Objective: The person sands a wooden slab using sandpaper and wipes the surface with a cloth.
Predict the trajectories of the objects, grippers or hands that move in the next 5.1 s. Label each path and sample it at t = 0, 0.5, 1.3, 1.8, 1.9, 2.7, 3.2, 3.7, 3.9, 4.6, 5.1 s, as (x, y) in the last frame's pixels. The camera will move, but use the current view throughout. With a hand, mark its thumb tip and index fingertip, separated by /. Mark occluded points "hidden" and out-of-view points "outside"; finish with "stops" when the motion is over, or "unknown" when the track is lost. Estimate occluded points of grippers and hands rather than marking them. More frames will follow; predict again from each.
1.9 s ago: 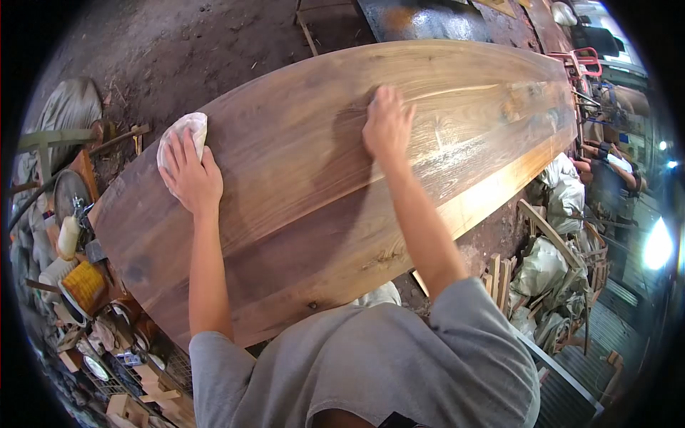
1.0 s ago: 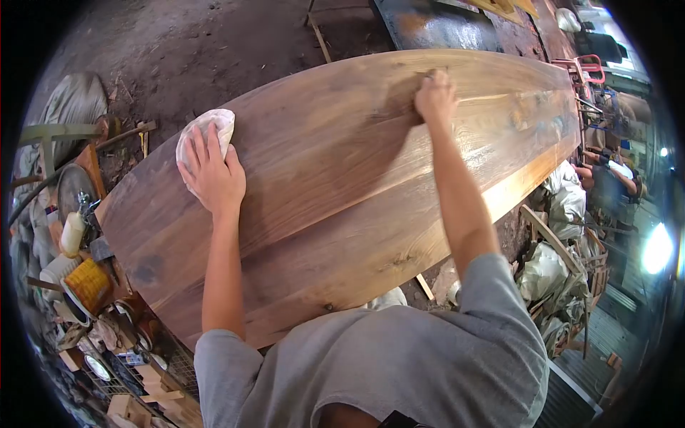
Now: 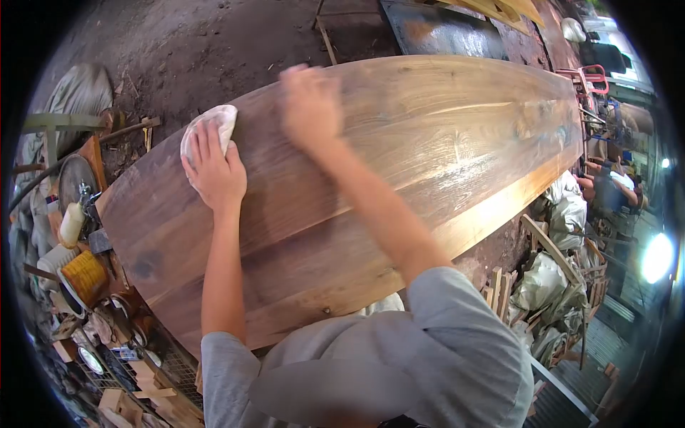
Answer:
white folded cloth: (210, 131) (188, 140) (186, 144) (167, 170) (167, 168) (210, 128) (213, 127) (215, 126) (215, 125) (216, 127) hidden
dark gray sandpaper pad: hidden hidden hidden hidden (418, 80) (453, 92) (360, 138) (428, 115) (429, 113) (355, 144) (329, 141)
left hand: (230, 144)/(212, 121) (204, 154)/(179, 139) (197, 157)/(178, 144) (173, 183)/(161, 179) (173, 181)/(161, 173) (220, 143)/(199, 127) unknown
right hand: (286, 98)/(293, 72) (309, 91)/(315, 66) (348, 126)/(340, 103) (296, 128)/(289, 105) (397, 89)/(401, 72) (445, 96)/(456, 84) (405, 115)/(412, 96) (423, 123)/(428, 106) (425, 123)/(432, 106) (353, 160)/(361, 134) (350, 130)/(357, 105)

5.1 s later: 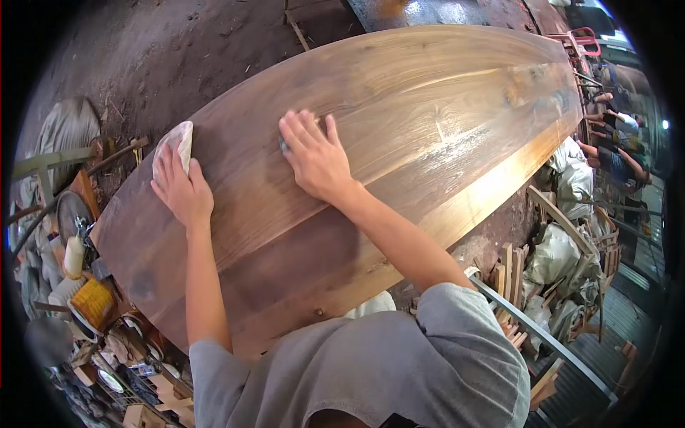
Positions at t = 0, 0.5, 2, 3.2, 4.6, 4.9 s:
dark gray sandpaper pad: (288, 140) (409, 73) (402, 85) (318, 105) (372, 92) (326, 97)
right hand: (308, 124)/(312, 97) (426, 68)/(407, 63) (406, 99)/(408, 77) (324, 117)/(322, 87) (393, 87)/(401, 67) (330, 108)/(330, 82)

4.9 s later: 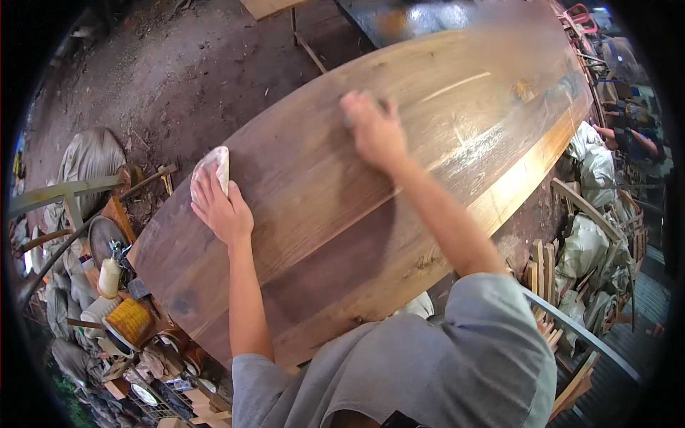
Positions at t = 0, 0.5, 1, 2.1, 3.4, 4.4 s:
white folded cloth: (213, 169) (213, 169) (213, 168) (215, 169) (420, 48) (416, 49)
dark gray sandpaper pad: (350, 116) (413, 64) hidden hidden (499, 101) (469, 132)
left hand: (231, 184)/(212, 166) (228, 183)/(208, 169) (227, 182)/(207, 170) (231, 183)/(209, 171) (428, 66)/(424, 46) (425, 65)/(422, 45)
right hand: (355, 125)/(351, 101) (410, 66)/(415, 52) (428, 97)/(436, 80) (290, 197)/(281, 171) (497, 106)/(504, 92) (467, 141)/(475, 122)

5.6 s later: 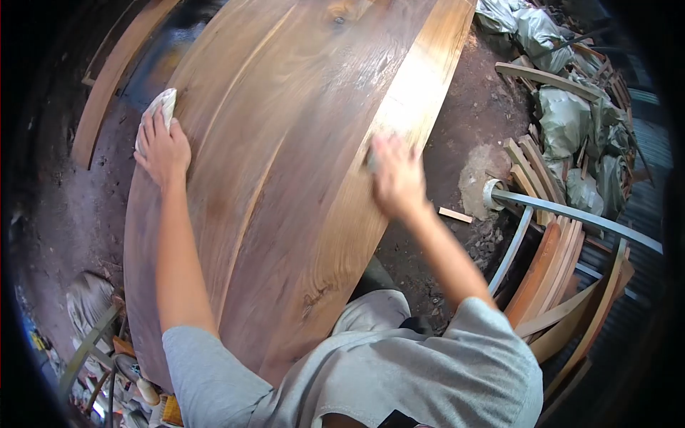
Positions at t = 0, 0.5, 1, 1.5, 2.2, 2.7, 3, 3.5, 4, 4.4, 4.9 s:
white folded cloth: (158, 112) (169, 100) (168, 97) (157, 102) (158, 96) (159, 96) (160, 97) (160, 94) (160, 96) (159, 98) (160, 93)
dark gray sandpaper pad: (375, 157) (366, 225) (440, 13) (351, 39) (362, 3) (352, 16) (344, 6) outside outside outside (336, 23)
left hand: (172, 121)/(157, 106) (177, 113)/(162, 99) (175, 112)/(161, 96) (164, 110)/(147, 107) (166, 101)/(149, 99) (168, 100)/(151, 98) (168, 102)/(151, 99) (168, 100)/(150, 97) (167, 100)/(150, 98) (167, 102)/(150, 102) (172, 96)/(155, 97)
right hand: (380, 170)/(375, 141) (375, 235)/(358, 210) (441, 9)/(447, 5) (360, 50)/(353, 27) (364, 7)/outside (351, 21)/(354, 8) (343, 9)/outside outside outside outside (343, 29)/(333, 14)

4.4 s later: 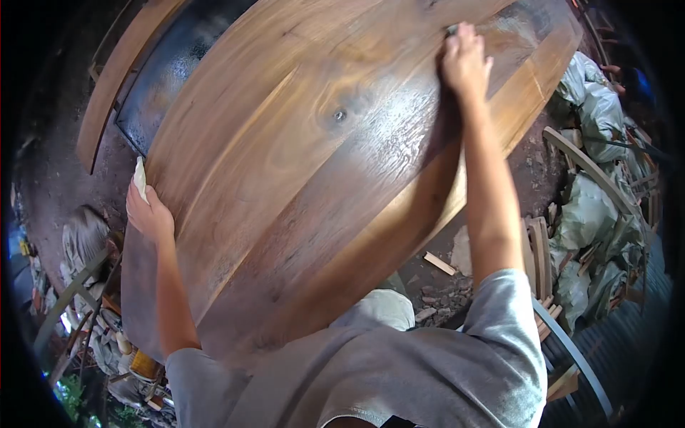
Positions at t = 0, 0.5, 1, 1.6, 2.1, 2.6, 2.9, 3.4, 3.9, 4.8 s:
dark gray sandpaper pad: (455, 32) (321, 147) (443, 6) (407, 49) (412, 36) (294, 83) (353, 22) (288, 70) (251, 108) outside
left hand: (147, 186)/(133, 178) (150, 185)/(135, 177) (149, 184)/(136, 176) (148, 184)/(137, 176) (146, 183)/(136, 177) (145, 186)/(131, 179) (147, 188)/(131, 178) (146, 186)/(129, 176) (144, 183)/(130, 171) (147, 170)/(129, 168)
right hand: (452, 38)/(463, 23) (326, 162)/(325, 123) (428, 16)/(451, 2) (385, 82)/(411, 35) (410, 46)/(414, 24) (301, 89)/(298, 55) (352, 27)/(366, 3) (295, 80)/(292, 45) (272, 120)/(250, 82) outside

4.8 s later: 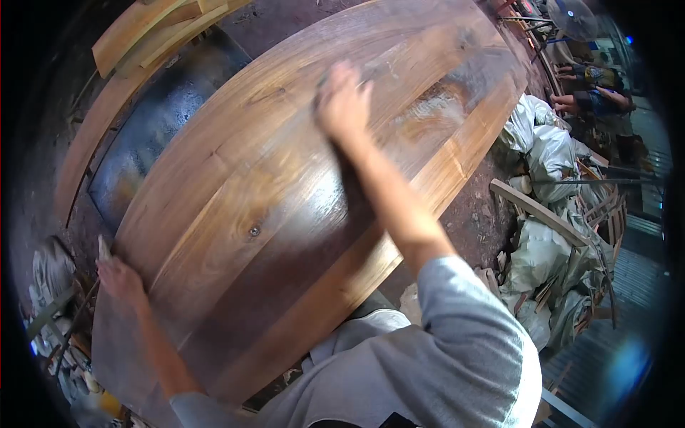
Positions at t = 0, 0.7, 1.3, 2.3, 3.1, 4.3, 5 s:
white folded cloth: (104, 249) (148, 167) (148, 170) (146, 173) (143, 177) (308, 90) (334, 79)
dark gray sandpaper pad: (326, 83) (216, 134) hidden hidden (493, 120) (517, 88) (514, 104)
left hand: (115, 255)/(101, 249) (155, 182)/(140, 167) (154, 178)/(139, 168) (156, 179)/(137, 173) (153, 181)/(137, 176) (319, 93)/(296, 79) (349, 79)/(318, 74)
right hand: (323, 88)/(342, 65) (228, 138)/(221, 108) (242, 110)/(231, 86) (430, 117)/(434, 98) (489, 125)/(498, 117) (516, 92)/(518, 86) (513, 108)/(515, 98)

